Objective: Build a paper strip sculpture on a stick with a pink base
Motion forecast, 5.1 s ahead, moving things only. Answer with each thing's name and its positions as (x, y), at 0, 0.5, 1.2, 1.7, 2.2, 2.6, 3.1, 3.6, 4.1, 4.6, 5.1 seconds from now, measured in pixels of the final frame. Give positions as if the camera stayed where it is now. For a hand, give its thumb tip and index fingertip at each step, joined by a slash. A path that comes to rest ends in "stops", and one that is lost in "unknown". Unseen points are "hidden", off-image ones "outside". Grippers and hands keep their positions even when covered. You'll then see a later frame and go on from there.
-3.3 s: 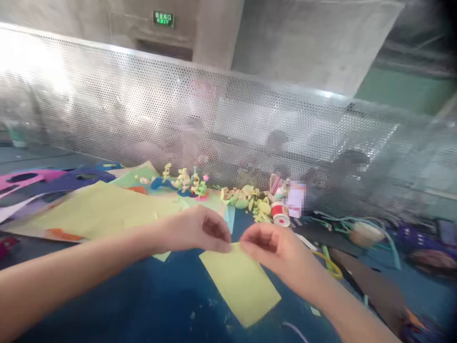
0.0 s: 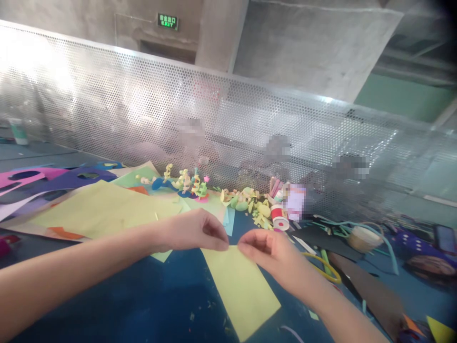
yellow paper strip: (242, 289) (240, 289) (237, 280) (235, 280) (237, 282) (236, 280) (242, 268) (219, 266) (224, 263) (227, 261) (228, 264)
left hand: (231, 248)/(228, 251) (231, 249)/(226, 251) (227, 244)/(224, 250) (227, 248)/(224, 248) (225, 252)/(220, 253) (225, 249)/(221, 251) (225, 240)/(226, 240) (228, 230)/(228, 228) (230, 221)/(231, 225) (229, 219)/(231, 221) (229, 225)/(229, 223)
right hand: (238, 246)/(238, 249) (238, 247)/(236, 250) (237, 242)/(236, 246) (236, 244)/(235, 247) (235, 244)/(234, 247) (235, 245)/(235, 247) (241, 238)/(241, 240) (234, 247)/(235, 249) (237, 239)/(233, 244) (239, 240)/(240, 243) (238, 244)/(243, 245)

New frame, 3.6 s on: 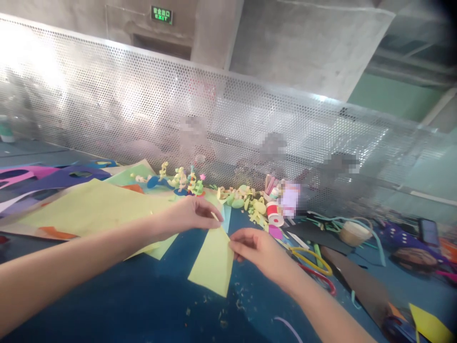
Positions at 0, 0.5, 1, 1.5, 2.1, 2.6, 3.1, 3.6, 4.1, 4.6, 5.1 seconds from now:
yellow paper strip: (214, 262) (218, 259) (222, 257) (222, 260) (225, 265) (227, 271) (231, 258) (232, 252) (230, 255) (240, 253) (239, 261)
left hand: (222, 226)/(222, 224) (224, 217)/(226, 221) (223, 215)/(226, 218) (224, 221)/(223, 220) (221, 232)/(224, 232) (223, 241)/(224, 243) (225, 230)/(227, 229) (224, 220)/(223, 220) (224, 215)/(221, 222) (223, 218)/(223, 218) (223, 219)/(221, 221)
right hand: (228, 243)/(229, 245) (232, 235)/(228, 240) (234, 236)/(235, 239) (232, 240)/(237, 241) (232, 242)/(236, 245) (232, 246)/(234, 247) (238, 239)/(242, 240) (241, 232)/(242, 235) (239, 234)/(235, 234) (241, 230)/(236, 233) (240, 231)/(236, 238)

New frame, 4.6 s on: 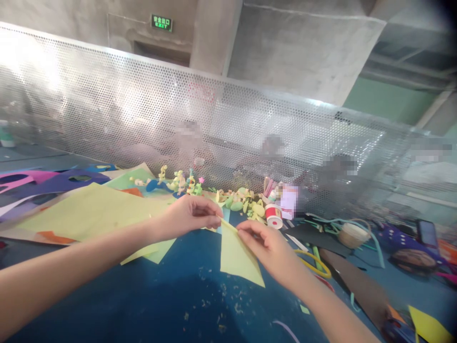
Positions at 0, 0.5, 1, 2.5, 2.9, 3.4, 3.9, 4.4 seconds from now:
yellow paper strip: (238, 255) (237, 264) (244, 259) (244, 271) (240, 279) (240, 283) (238, 287) (239, 288)
left hand: (221, 221)/(222, 221) (221, 221)/(219, 224) (221, 223)/(222, 223) (223, 231)/(224, 228) (223, 230)/(223, 231) (224, 236)/(227, 234) (224, 237)/(227, 235) (227, 237)/(226, 240)
right hand: (239, 232)/(234, 236) (238, 233)/(234, 240) (235, 235)/(234, 241) (238, 236)/(233, 241) (233, 244)/(231, 240) (236, 240)/(232, 244) (236, 240)/(233, 240) (238, 242)/(234, 245)

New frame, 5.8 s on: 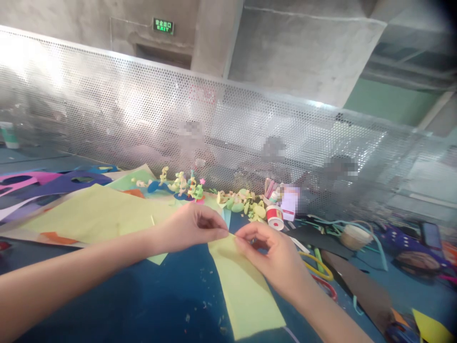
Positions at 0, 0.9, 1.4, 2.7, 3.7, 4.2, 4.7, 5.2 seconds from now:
yellow paper strip: (245, 289) (247, 282) (246, 282) (248, 275) (250, 273) (246, 267) (247, 264) (244, 260)
left hand: (226, 235)/(226, 237) (225, 235)/(227, 236) (226, 231)/(228, 231) (225, 229)/(226, 228) (225, 226)/(225, 226) (224, 225)/(225, 223) (223, 220)/(223, 220) (222, 221)/(224, 219)
right hand: (239, 242)/(236, 241) (236, 240)/(234, 240) (241, 238)/(237, 238) (240, 236)/(238, 236) (241, 235)/(240, 236) (241, 231)/(240, 237) (243, 230)/(241, 234) (244, 227)/(241, 232)

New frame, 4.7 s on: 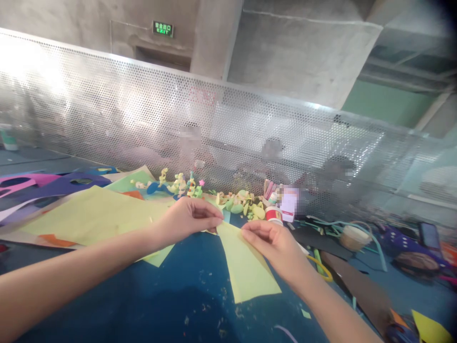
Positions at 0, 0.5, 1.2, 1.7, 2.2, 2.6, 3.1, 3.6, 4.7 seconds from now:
yellow paper strip: (246, 266) (243, 261) (244, 261) (236, 265) (229, 276) (228, 276) (226, 276) (223, 273) (221, 272)
left hand: (222, 222)/(223, 222) (221, 222)/(223, 221) (221, 221)/(222, 221) (220, 235)/(218, 234) (215, 249)/(217, 247) (215, 250)/(217, 250) stops
right hand: (242, 231)/(240, 235) (243, 229)/(240, 233) (240, 232)/(240, 235) (234, 240)/(234, 241) (227, 252)/(228, 253) stops

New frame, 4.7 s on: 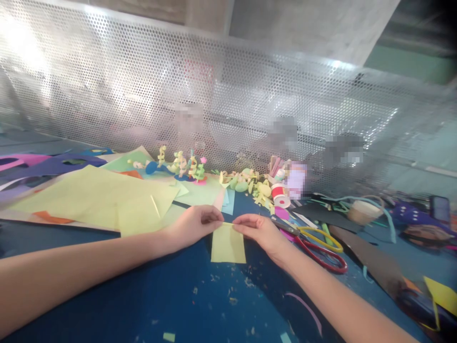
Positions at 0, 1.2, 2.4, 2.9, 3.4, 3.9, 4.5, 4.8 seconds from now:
right hand: (234, 226)/(233, 224) (235, 224)/(234, 224) (232, 228)/(231, 229) (230, 230)/(231, 235) (230, 229)/(233, 241) (229, 231)/(230, 235) stops

